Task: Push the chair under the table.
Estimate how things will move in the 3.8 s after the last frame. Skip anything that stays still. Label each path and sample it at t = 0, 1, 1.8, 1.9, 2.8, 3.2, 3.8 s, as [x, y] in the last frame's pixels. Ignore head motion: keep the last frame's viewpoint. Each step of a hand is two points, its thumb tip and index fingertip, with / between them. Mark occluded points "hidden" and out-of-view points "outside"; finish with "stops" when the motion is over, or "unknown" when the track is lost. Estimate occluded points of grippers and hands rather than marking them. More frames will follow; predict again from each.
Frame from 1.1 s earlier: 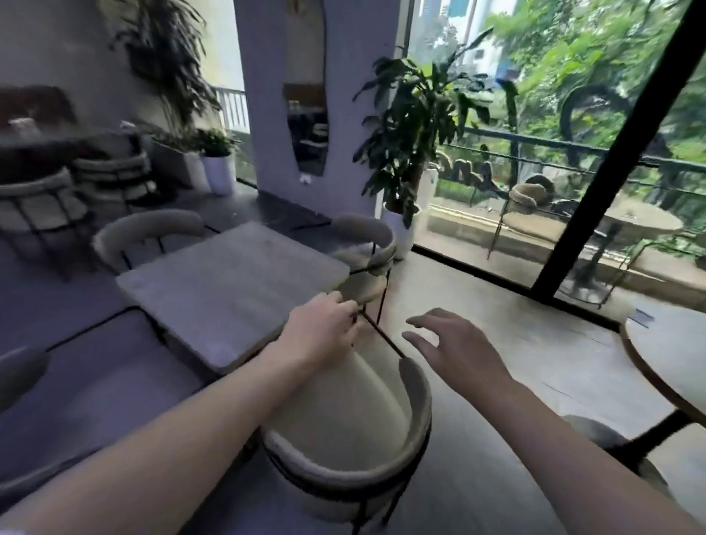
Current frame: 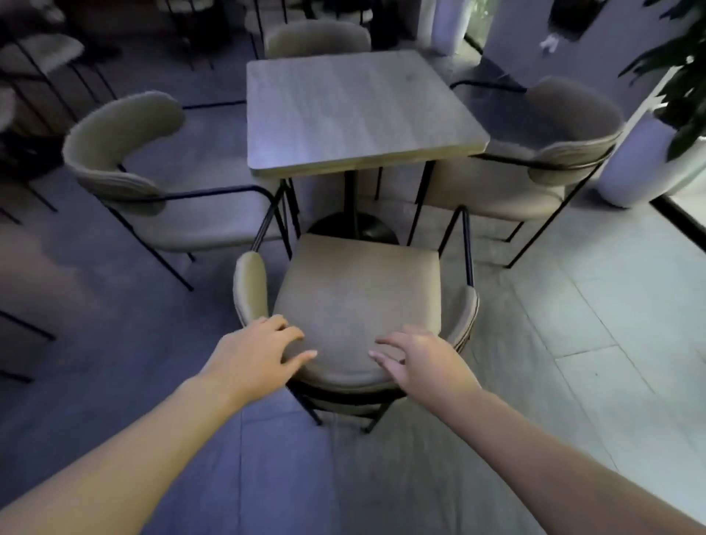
beige padded chair with black frame: [355, 320] [378, 324] [379, 308] stops
left hand: [316, 352]/[303, 340] [422, 398]/[376, 391] [467, 337]/[431, 319] [518, 275]/[476, 258] outside outside outside
right hand: [369, 354]/[377, 344] [454, 389]/[455, 379] [519, 321]/[511, 292] [591, 257]/[576, 228] outside outside outside

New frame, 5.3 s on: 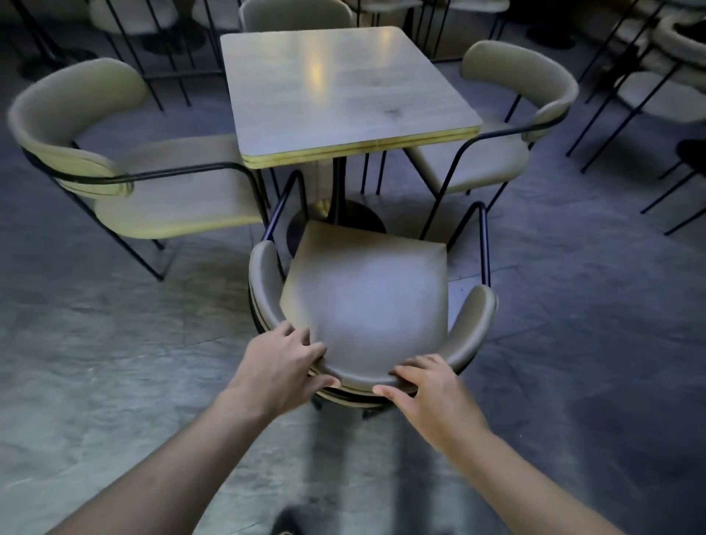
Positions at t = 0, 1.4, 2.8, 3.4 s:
beige padded chair with black frame: [370, 309] [369, 305] [407, 266] [393, 270]
left hand: [336, 385]/[310, 366] [337, 378]/[320, 360] [485, 308]/[454, 311] [459, 312]/[422, 313]
right hand: [378, 386]/[393, 375] [383, 388]/[404, 381] [517, 292]/[506, 284] [489, 305]/[481, 292]

